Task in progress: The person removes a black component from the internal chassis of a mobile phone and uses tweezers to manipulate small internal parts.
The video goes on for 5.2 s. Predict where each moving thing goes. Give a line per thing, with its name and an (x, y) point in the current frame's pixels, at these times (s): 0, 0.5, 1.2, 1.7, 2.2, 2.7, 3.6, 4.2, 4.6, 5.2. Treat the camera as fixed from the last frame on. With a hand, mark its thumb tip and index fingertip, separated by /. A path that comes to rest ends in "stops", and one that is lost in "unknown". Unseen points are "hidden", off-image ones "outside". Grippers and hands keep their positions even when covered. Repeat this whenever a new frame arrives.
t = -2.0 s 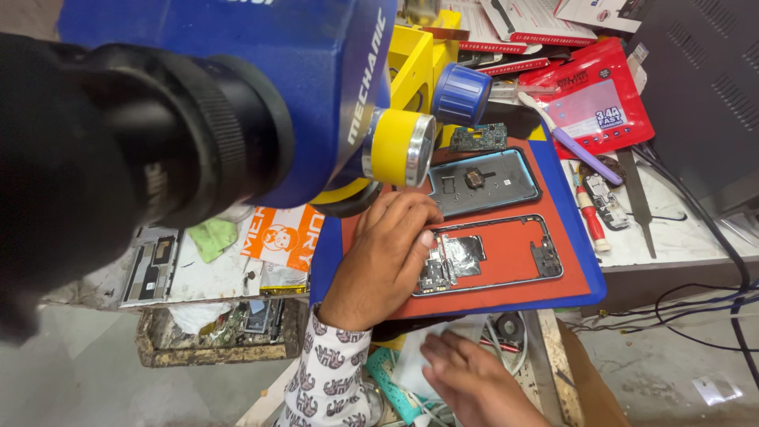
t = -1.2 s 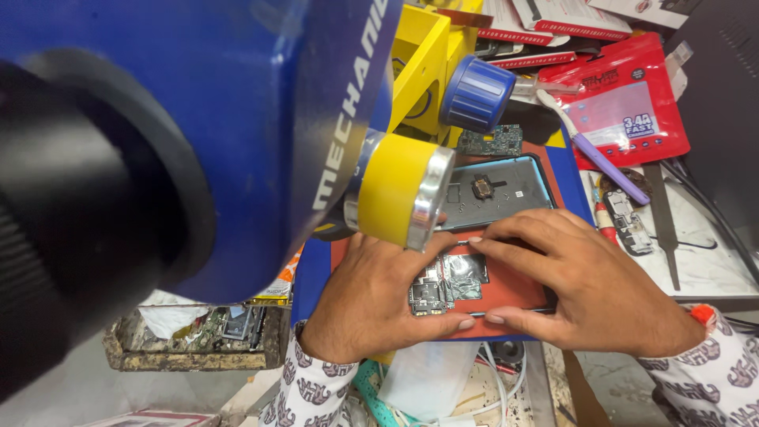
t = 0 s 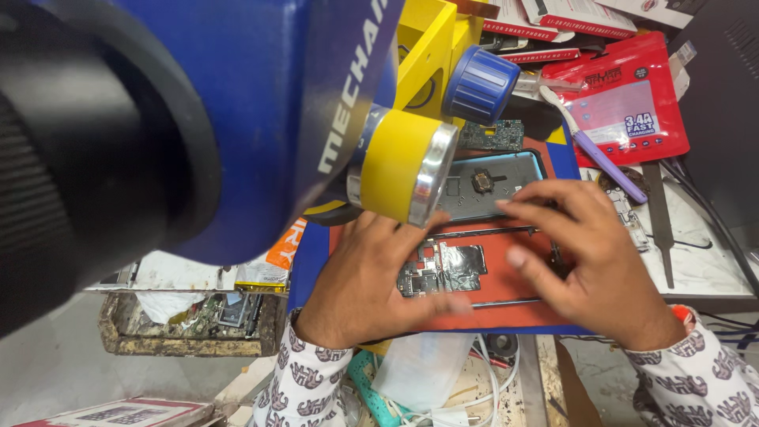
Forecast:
phone internal chassis frame: (478, 269) (467, 269) (467, 265) (451, 259) (461, 283) (474, 281) (466, 281) (472, 282) (471, 281) (453, 277)
left hand: (467, 305)/(441, 218) (385, 217)/(390, 199) (397, 226)/(384, 229) (379, 217)/(366, 211) (414, 264)/(383, 270) (452, 331)/(428, 252) (398, 246)/(393, 240) (450, 325)/(445, 237) (470, 323)/(473, 254) (478, 321)/(512, 283)
right hand: (511, 254)/(507, 207) (511, 245)/(506, 222) (507, 249)/(503, 218) (521, 242)/(518, 214) (540, 287)/(512, 258) (498, 333)/(476, 270) (576, 220)/(556, 194) (559, 234)/(565, 220) (534, 263)/(552, 267) (531, 257)/(548, 261)

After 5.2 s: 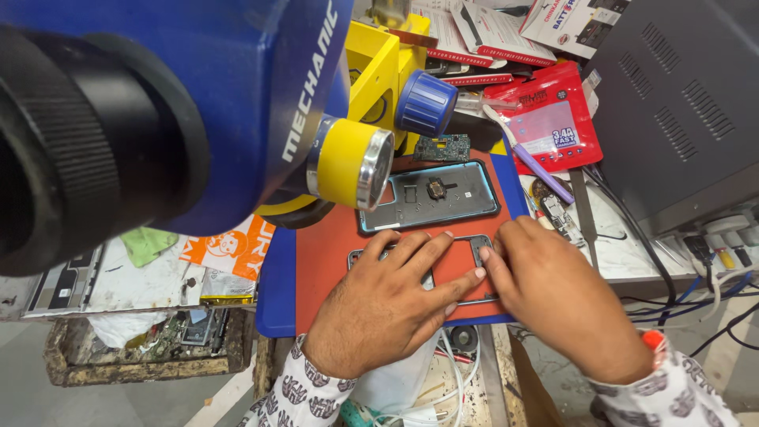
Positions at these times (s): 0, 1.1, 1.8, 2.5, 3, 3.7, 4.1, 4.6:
right hand: (491, 253)/(506, 256) (511, 251)/(520, 265) (487, 247)/(502, 254) (494, 244)/(501, 252) (488, 251)/(506, 253) (497, 254)/(508, 260) (517, 265)/(523, 271) (502, 257)/(506, 247)

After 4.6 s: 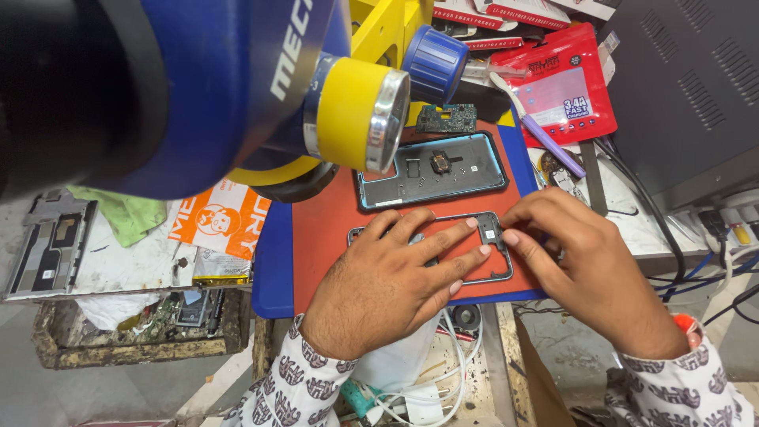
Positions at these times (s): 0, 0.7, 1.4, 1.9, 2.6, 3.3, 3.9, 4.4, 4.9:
metal tweezers: hidden hidden hidden hidden hidden hidden (635, 250) (639, 364) (570, 342)
left hand: (452, 294)/(482, 254) (454, 293)/(481, 252) (454, 291)/(482, 252) (453, 294)/(480, 253) (455, 295)/(482, 254) (451, 294)/(490, 250) (452, 293)/(490, 250) (454, 288)/(484, 236) (498, 283)/(501, 237)
right hand: (510, 235)/(515, 224) (506, 249)/(512, 241) (607, 194)/(598, 175) (605, 160)/(609, 153) (618, 196)/(608, 181) (626, 270)/(613, 240) (637, 295)/(611, 261) (604, 348)/(632, 343) (541, 318)/(545, 292)

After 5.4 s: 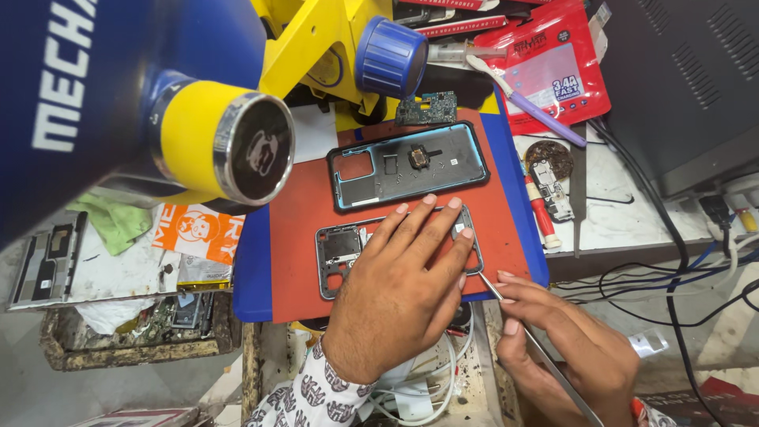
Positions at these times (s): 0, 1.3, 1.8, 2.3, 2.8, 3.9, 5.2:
metal tweezers: (540, 350) (513, 342) (510, 349) (511, 337) (503, 343) (511, 345) (501, 337)
right hand: (509, 313)/(509, 298) (492, 308)/(497, 297) (491, 309)/(493, 299) (490, 307)/(494, 294) (483, 316)/(485, 298) (487, 314)/(489, 298) (481, 312)/(485, 293)

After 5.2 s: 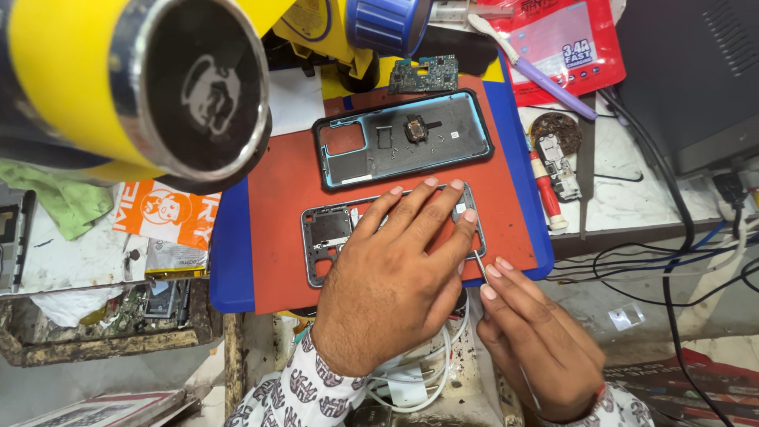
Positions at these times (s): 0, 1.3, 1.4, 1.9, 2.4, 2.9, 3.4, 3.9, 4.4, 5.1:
metal tweezers: (508, 331) (517, 325) (527, 338) (516, 330) (523, 331) (532, 339) (535, 339) (539, 336) (536, 333) (546, 339)
right hand: (486, 304)/(491, 284) (506, 310)/(502, 296) (505, 313)/(510, 295) (500, 312)/(499, 289) (501, 305)/(501, 286) (508, 303)/(514, 281) (508, 284)/(509, 270) (511, 278)/(510, 268) (515, 280)/(508, 274) (519, 287)/(517, 279)

